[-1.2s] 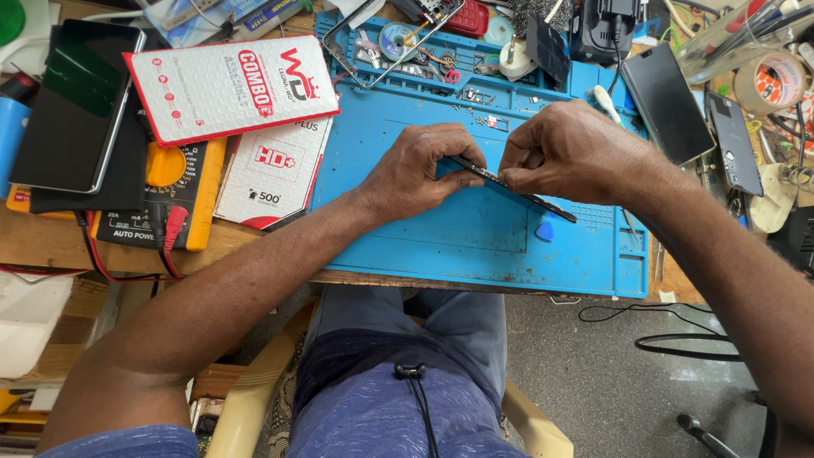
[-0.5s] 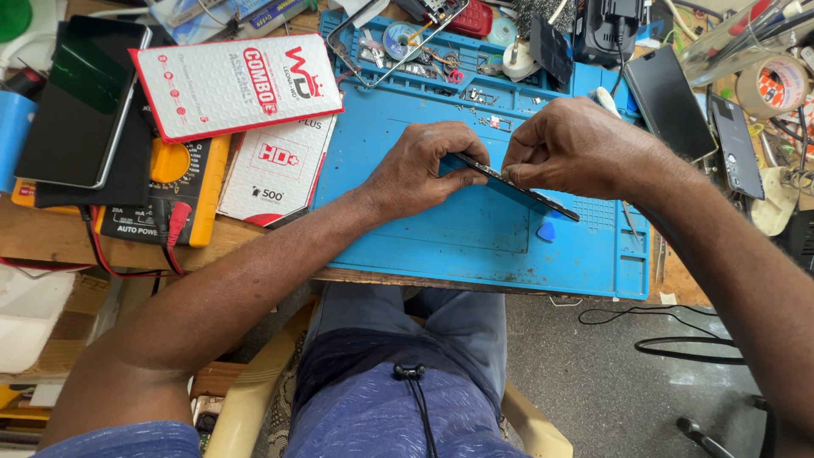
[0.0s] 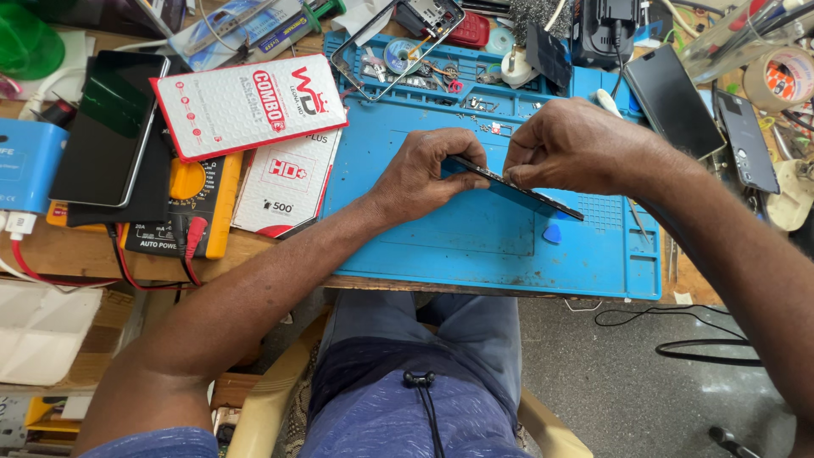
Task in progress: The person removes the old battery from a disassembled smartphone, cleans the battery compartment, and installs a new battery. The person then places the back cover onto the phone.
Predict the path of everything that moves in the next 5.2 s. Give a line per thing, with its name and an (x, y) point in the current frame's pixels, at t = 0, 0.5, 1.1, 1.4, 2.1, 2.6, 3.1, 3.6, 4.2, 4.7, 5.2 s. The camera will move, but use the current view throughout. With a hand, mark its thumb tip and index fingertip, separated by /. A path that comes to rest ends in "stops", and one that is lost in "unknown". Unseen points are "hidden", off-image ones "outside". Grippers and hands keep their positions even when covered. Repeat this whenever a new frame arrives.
black smartphone with WD screen film: (516, 187) (525, 192) (524, 194) (524, 195) (524, 194) (529, 196) (538, 178) (547, 174) (579, 196) (573, 194) (526, 180)
red and white WD Combo box: (251, 107) (251, 107) (251, 107) (251, 107) (251, 107) (251, 107) (251, 107) (251, 107) (240, 100) (300, 29) (452, 177)
left hand: (489, 188)/(480, 173) (493, 188)/(482, 174) (491, 188)/(482, 173) (493, 188)/(483, 174) (492, 188)/(482, 174) (494, 181)/(485, 166) (481, 156)/(474, 96) (495, 188)/(504, 174) (292, 118)/(299, 43) (270, 61)/(265, 34) (434, 179)/(446, 125)
right hand: (509, 185)/(522, 182) (513, 182)/(523, 177) (513, 182)/(525, 176) (512, 183)/(524, 177) (512, 185)/(525, 177) (523, 173)/(517, 156) (552, 198)/(549, 182) (537, 209)/(555, 169) (555, 220)/(573, 191) (549, 221)/(561, 199) (516, 206)/(523, 183)

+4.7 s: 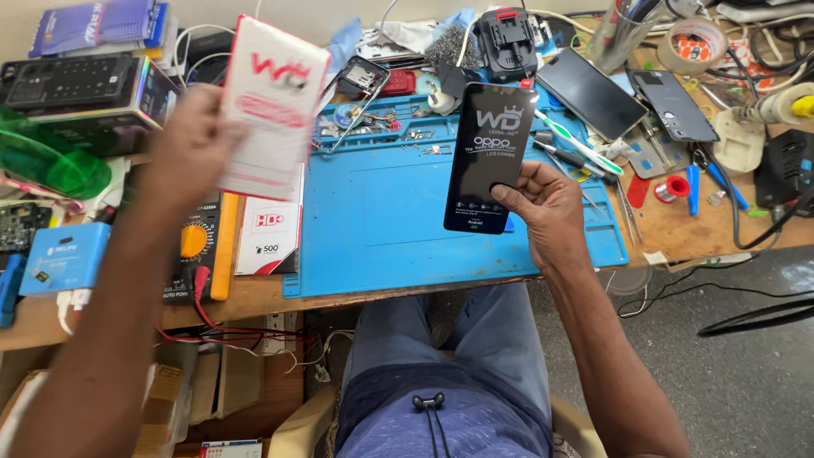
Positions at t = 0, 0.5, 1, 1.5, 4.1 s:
black smartphone with WD screen film: (490, 158) (453, 159) (450, 157) (449, 161) (434, 175)
red and white WD Combo box: (271, 108) (413, 182) stops
left hand: (250, 132)/(245, 117) (391, 184)/(382, 138) (420, 194)/(427, 177) (420, 194)/(426, 180) (451, 63)/(435, 24)
right hand: (497, 191)/(503, 171) (467, 188)/(470, 169) (459, 188)/(464, 165) (461, 189)/(462, 174) (526, 187)/(531, 169)

